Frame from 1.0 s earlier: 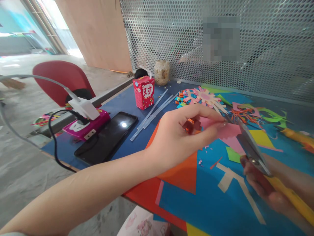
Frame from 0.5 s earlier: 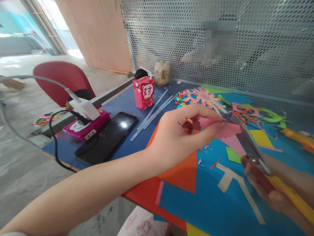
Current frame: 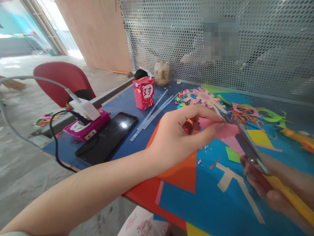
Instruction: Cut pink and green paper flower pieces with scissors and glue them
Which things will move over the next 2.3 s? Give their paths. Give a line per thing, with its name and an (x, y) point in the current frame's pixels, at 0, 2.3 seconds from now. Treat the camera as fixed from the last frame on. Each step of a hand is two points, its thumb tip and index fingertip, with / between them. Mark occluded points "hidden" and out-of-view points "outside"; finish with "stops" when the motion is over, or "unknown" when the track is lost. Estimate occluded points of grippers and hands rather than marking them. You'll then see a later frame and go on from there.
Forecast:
pink paper flower piece: (228, 131) (241, 144)
left hand: (225, 128)/(224, 126) (242, 142)/(228, 145)

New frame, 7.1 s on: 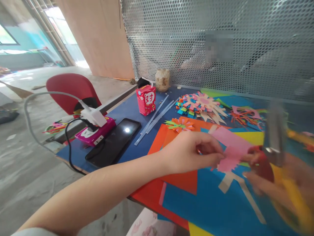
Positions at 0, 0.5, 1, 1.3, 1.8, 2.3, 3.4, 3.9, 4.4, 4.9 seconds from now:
yellow and red scissors: (279, 161) (282, 153) (286, 146) (288, 141) (281, 140) (275, 139) (269, 141) stops
pink paper flower piece: (230, 159) (233, 168) (246, 153) (253, 145) (251, 145) (247, 144) (244, 145) (242, 146) (245, 146) (245, 146)
left hand: (228, 161)/(224, 161) (223, 166)/(220, 162) (209, 171)/(215, 135) (211, 170)/(217, 137) (206, 165)/(223, 136) (208, 160)/(218, 143) (203, 152)/(193, 144) (206, 150)/(197, 148) (209, 154)/(193, 143) (212, 150)/(198, 148)

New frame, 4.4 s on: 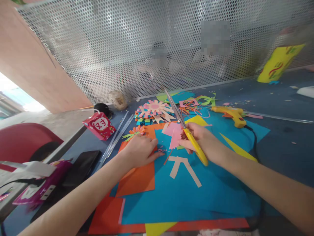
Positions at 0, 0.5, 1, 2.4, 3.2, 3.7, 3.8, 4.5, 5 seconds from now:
yellow and red scissors: (185, 129) (186, 128) (186, 128) (187, 149) (196, 155) (195, 155) (195, 155) (189, 150) (194, 143)
pink paper flower piece: (176, 138) (176, 138) (176, 138) (181, 156) (189, 163) (188, 163) (187, 162) (185, 158) (176, 145)
beige paper strip: (178, 159) (178, 159) (174, 151) stops
left hand: (164, 154)/(153, 149) (166, 149)/(158, 151) (168, 150)/(158, 152) (169, 159)/(159, 149) (164, 154)/(166, 135) (167, 153)/(165, 133) (167, 151)/(165, 133) (163, 138)/(162, 128) (193, 96)/(191, 92)
right hand: (174, 143)/(184, 135) (178, 144)/(184, 134) (182, 145)/(184, 134) (185, 156)/(178, 149) (197, 159)/(185, 153) (197, 159)/(185, 153) (197, 159)/(184, 153) (189, 155)/(184, 150) (179, 148)/(187, 137)

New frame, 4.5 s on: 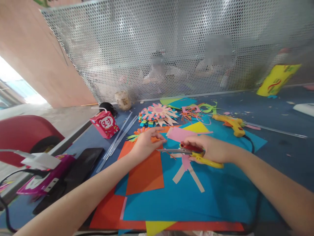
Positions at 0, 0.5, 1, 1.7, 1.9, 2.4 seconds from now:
yellow and red scissors: (190, 154) (196, 147) (192, 140) (193, 128) (194, 127) (189, 148)
pink paper flower piece: (186, 161) (179, 148) (178, 142) (179, 135) (180, 134) (179, 151)
left hand: (165, 141)/(165, 131) (196, 103)/(195, 100) (171, 125)/(171, 120) (166, 157)/(177, 140) (165, 157)/(177, 140) (162, 156)/(172, 135)
right hand: (191, 158)/(186, 153) (182, 151)/(190, 141) (180, 145)/(186, 136) (179, 138)/(187, 132) (181, 137)/(189, 132) (184, 152)/(181, 144)

